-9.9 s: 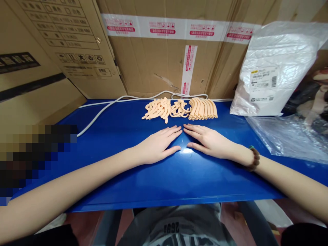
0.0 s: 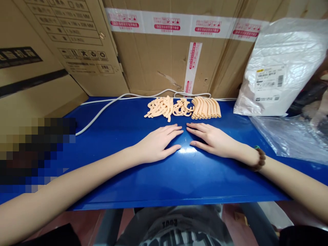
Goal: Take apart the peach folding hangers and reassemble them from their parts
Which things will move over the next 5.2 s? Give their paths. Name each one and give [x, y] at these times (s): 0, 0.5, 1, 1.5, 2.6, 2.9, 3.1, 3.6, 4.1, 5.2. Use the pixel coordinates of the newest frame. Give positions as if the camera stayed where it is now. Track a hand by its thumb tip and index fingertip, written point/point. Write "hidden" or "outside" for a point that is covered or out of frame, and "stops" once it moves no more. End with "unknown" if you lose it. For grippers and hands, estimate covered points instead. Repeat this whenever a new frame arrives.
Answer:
peach curved hanger arm: hidden hidden hidden hidden [218, 108] [220, 104] [224, 93] [193, 137] [191, 139] [167, 139]
peach curved hanger arm: hidden hidden hidden hidden [220, 107] [222, 104] [225, 92] [195, 135] [195, 138] [199, 140]
right hand: [191, 144]/[186, 129] [191, 144]/[185, 130] [191, 144]/[185, 130] [202, 118]/[196, 116] [214, 104]/[221, 95] [218, 101]/[225, 93] [223, 89]/[225, 80] [190, 132]/[187, 120] [190, 129]/[189, 124] [195, 106]/[195, 106]

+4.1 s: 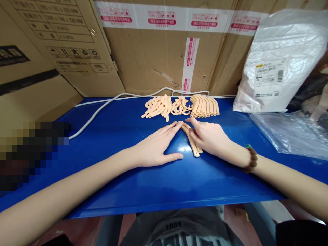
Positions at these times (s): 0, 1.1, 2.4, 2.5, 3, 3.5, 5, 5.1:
peach curved hanger arm: [190, 139] [166, 139] [161, 139] [161, 139] [164, 142] [162, 140] [162, 134] [162, 133]
peach hanger hook: hidden [191, 109] [189, 120] [189, 121] [195, 114] [189, 116] [189, 118] [188, 119]
left hand: [183, 157]/[182, 124] [172, 140]/[182, 132] [169, 137]/[169, 136] [169, 137]/[169, 137] [175, 139]/[173, 138] [172, 136]/[169, 138] [174, 137]/[179, 133] [174, 138]/[179, 136]
right hand: [189, 128]/[188, 123] [194, 104]/[193, 105] [185, 123]/[190, 124] [184, 124]/[191, 124] [190, 118]/[191, 121] [185, 121]/[187, 119] [185, 125]/[190, 116] [185, 126]/[190, 117]

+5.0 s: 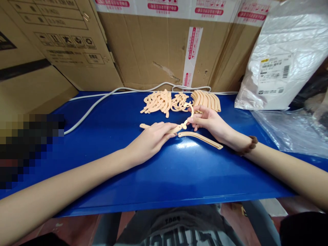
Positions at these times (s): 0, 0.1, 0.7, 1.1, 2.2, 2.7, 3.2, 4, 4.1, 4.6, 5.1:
peach curved hanger arm: [162, 130] [162, 129] [160, 130] [160, 129] [159, 130] [159, 131] [158, 131] [158, 133] [158, 133] [157, 139] [155, 141]
peach curved hanger arm: [201, 137] [201, 137] [201, 137] [201, 137] [201, 137] [201, 137] [201, 137] [201, 137] [201, 137] [199, 138] [195, 132]
peach hanger hook: [190, 113] [190, 115] [189, 115] [190, 114] [190, 116] [190, 116] [191, 115] [189, 118] [189, 119] [172, 112] [171, 116]
left hand: [175, 134]/[179, 130] [175, 134]/[179, 132] [174, 134]/[178, 131] [174, 133]/[178, 129] [174, 137]/[179, 131] [175, 137]/[179, 130] [176, 138]/[179, 131] [175, 138]/[178, 130] [175, 139]/[179, 130] [176, 129]/[171, 129] [173, 126]/[175, 130]
right hand: [187, 121]/[191, 112] [187, 122]/[191, 113] [186, 122]/[192, 112] [186, 119]/[191, 109] [187, 121]/[192, 111] [188, 121]/[192, 111] [188, 120]/[192, 110] [188, 123]/[187, 107] [187, 124]/[187, 108] [188, 136]/[191, 133] [187, 127]/[185, 131]

